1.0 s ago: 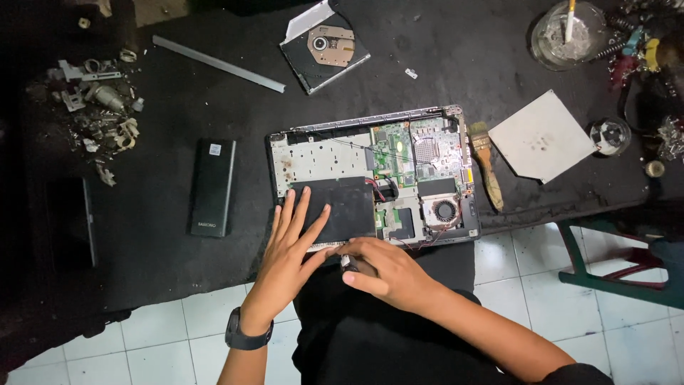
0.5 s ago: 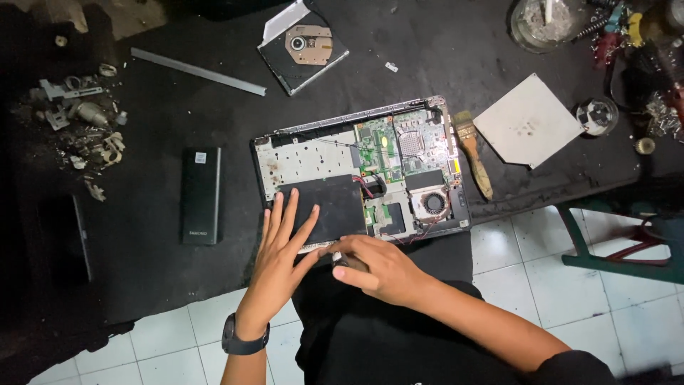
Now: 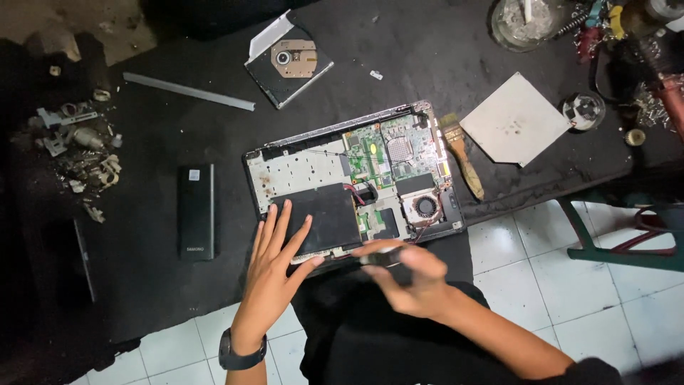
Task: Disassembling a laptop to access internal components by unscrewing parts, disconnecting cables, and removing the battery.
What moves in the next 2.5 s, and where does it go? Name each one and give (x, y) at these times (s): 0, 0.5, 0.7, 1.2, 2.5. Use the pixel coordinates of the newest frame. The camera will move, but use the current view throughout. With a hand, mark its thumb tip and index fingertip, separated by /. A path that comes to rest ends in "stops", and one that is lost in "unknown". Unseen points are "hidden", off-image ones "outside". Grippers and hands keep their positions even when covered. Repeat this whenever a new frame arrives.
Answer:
black and silver screwdriver: (377, 258) (507, 220) (508, 203) (487, 191) (457, 270)
left hand: (319, 260)/(311, 214) (335, 215)/(327, 187) (336, 210)/(326, 180) (317, 207)/(320, 185) (346, 74)/(339, 75)
right hand: (370, 270)/(406, 249) (487, 229)/(520, 196) (490, 214)/(521, 182) (479, 210)/(481, 169) (440, 260)/(420, 250)

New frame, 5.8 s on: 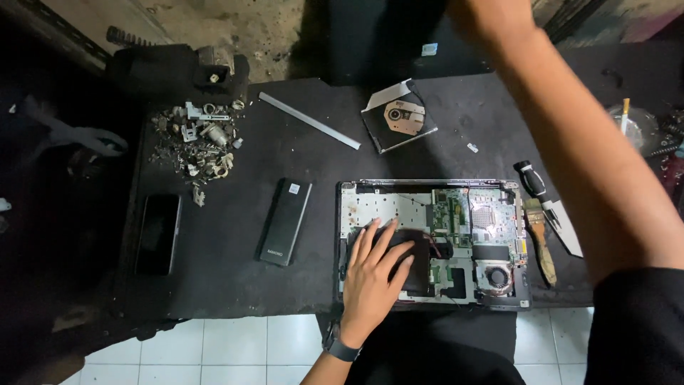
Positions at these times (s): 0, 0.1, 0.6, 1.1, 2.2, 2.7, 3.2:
long silver hinge cover strip: (310, 120) (310, 120) (307, 117) (457, 120) (437, 178) stops
left hand: (410, 259)/(414, 243) (411, 260)/(414, 243) (411, 261)/(414, 245) (404, 238)/(408, 217) (357, 182)/(360, 167) (366, 177)/(366, 174) (364, 175)/(367, 175)
right hand: (415, 36)/(418, 14) (393, 58)/(396, 36) (353, 131)/(358, 125) (510, 156)/(503, 141) (518, 187)/(495, 166) (513, 189)/(498, 169) (525, 202)/(502, 173)

